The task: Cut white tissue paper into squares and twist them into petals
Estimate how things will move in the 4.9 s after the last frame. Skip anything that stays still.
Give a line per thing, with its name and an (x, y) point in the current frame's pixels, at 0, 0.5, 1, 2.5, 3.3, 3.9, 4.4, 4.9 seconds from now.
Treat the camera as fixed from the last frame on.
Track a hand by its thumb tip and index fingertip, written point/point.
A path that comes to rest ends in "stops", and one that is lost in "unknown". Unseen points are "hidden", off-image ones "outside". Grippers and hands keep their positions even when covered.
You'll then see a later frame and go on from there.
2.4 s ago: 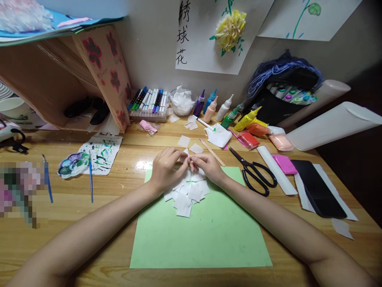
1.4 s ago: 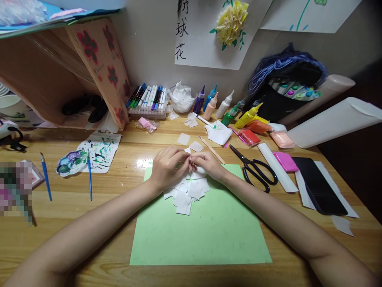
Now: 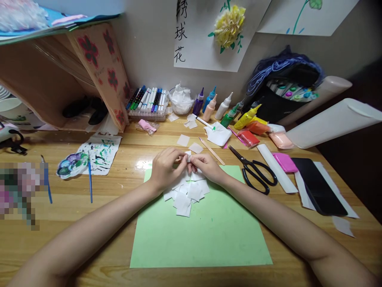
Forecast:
left hand: (186, 158)/(186, 159) (181, 152)/(180, 156) (168, 144)/(168, 149) (188, 159)/(190, 155) (189, 159)/(193, 154) (189, 159)/(189, 157) (181, 150)/(180, 154) (171, 147)/(170, 145)
right hand: (188, 158)/(191, 173) (189, 158)/(187, 170) (191, 153)/(190, 165) (189, 158)/(190, 170) (189, 158)/(190, 168) (188, 157)/(189, 168) (190, 156)/(188, 165) (192, 151)/(192, 159)

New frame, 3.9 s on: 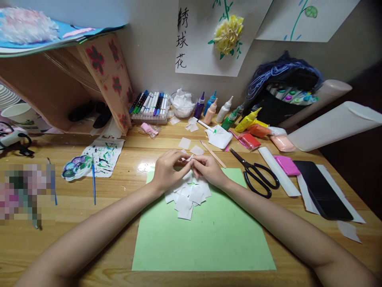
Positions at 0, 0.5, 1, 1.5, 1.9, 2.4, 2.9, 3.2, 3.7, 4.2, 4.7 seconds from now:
white tissue square: (189, 159) (188, 156) (188, 153) (190, 150) (182, 150) (182, 150) hidden hidden hidden hidden hidden
small white tissue square: (192, 127) (192, 127) (192, 127) (192, 127) (189, 131) (185, 135) (182, 139) stops
small white tissue square: (193, 120) (193, 120) (193, 120) (193, 120) (193, 120) (193, 120) (193, 120) (193, 120) (181, 119) (176, 128) (172, 128)
left hand: (190, 162)/(191, 159) (183, 153)/(181, 157) (173, 150)/(172, 148) (180, 154)/(182, 145) (176, 151)/(176, 139) (175, 150)/(177, 141) (181, 154)/(186, 152) (184, 156)/(190, 155) (183, 155)/(188, 154) (181, 153)/(185, 151) (169, 139)/(170, 143)
right hand: (190, 160)/(191, 170) (191, 159)/(190, 168) (193, 154)/(193, 162) (192, 142)/(186, 138) (180, 130)/(175, 129) (175, 122)/(168, 118) (189, 130)/(187, 121) (195, 129)/(187, 127) (183, 119)/(181, 121) (179, 126)/(181, 126) (175, 134)/(177, 133)

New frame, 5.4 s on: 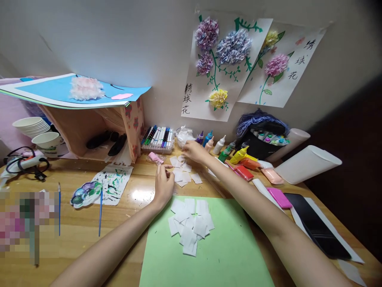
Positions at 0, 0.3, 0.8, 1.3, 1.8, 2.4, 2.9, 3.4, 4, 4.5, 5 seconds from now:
layered white tissue square: hidden hidden (202, 207) (202, 207) (202, 207) (202, 207) (202, 207) (203, 208) (202, 197) (190, 187) (191, 187)
left hand: (170, 173)/(172, 169) (173, 176)/(177, 177) (179, 179)/(185, 181) (178, 179)/(183, 180) (177, 179)/(183, 179) (177, 180)/(182, 179) (183, 185)/(191, 183) (184, 185)/(190, 186) (191, 189)/(194, 191) (191, 187)/(188, 187) (189, 186)/(186, 189)
right hand: (183, 151)/(182, 152) (186, 145)/(184, 145) (191, 155)/(188, 155) (187, 155)/(185, 155) (186, 147)/(185, 148) (190, 134)/(186, 132) (191, 161)/(181, 163) (204, 206)/(204, 203) (204, 200)/(204, 198) (192, 182)/(191, 190) (192, 188)/(190, 191)

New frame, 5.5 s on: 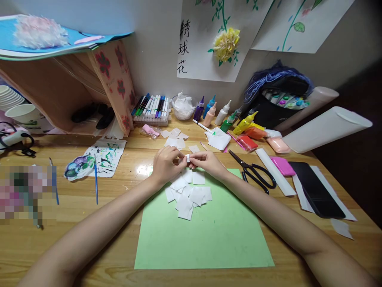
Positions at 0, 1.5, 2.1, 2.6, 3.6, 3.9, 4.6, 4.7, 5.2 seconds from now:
left hand: (186, 157)/(183, 161) (190, 159)/(188, 158) (189, 159)/(191, 160) (187, 157)/(187, 159) (188, 159)/(186, 159) (188, 159)/(186, 161) (188, 158)/(186, 159) (186, 155)/(184, 158) (183, 154)/(181, 155)

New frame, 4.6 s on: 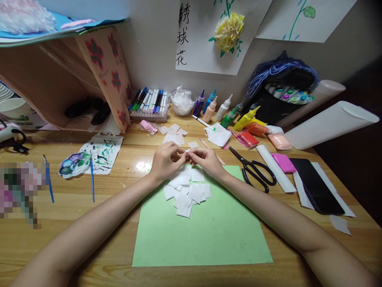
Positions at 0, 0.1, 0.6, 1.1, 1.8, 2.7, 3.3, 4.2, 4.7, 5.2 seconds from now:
left hand: (187, 155)/(185, 155) (185, 152)/(183, 155) (182, 151)/(180, 152) (184, 150)/(181, 155) (185, 153)/(182, 151) (186, 155)/(182, 158) (189, 157)/(187, 155) (168, 140)/(169, 146) (182, 149)/(183, 150) (188, 156)/(187, 155)
right hand: (188, 154)/(187, 156) (189, 153)/(189, 153) (188, 154)/(188, 161) (191, 150)/(190, 156) (188, 153)/(187, 159) (187, 157)/(185, 161) (188, 154)/(187, 157) (192, 152)/(194, 157) (191, 150)/(191, 159) (191, 151)/(195, 166)

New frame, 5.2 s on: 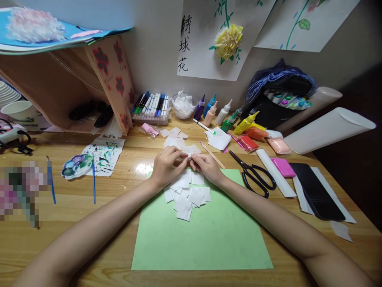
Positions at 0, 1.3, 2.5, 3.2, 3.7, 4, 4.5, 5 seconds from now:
left hand: (188, 159)/(188, 158) (187, 158)/(186, 158) (184, 154)/(185, 154) (170, 144)/(172, 144) (190, 160)/(189, 156) (189, 159)/(188, 157) stops
right hand: (191, 154)/(195, 170) (188, 158)/(184, 163) (185, 159)/(191, 167) (188, 157)/(193, 167) (191, 154)/(190, 168) (193, 157)/(190, 171) (191, 160)/(190, 170) (192, 160)/(190, 170)

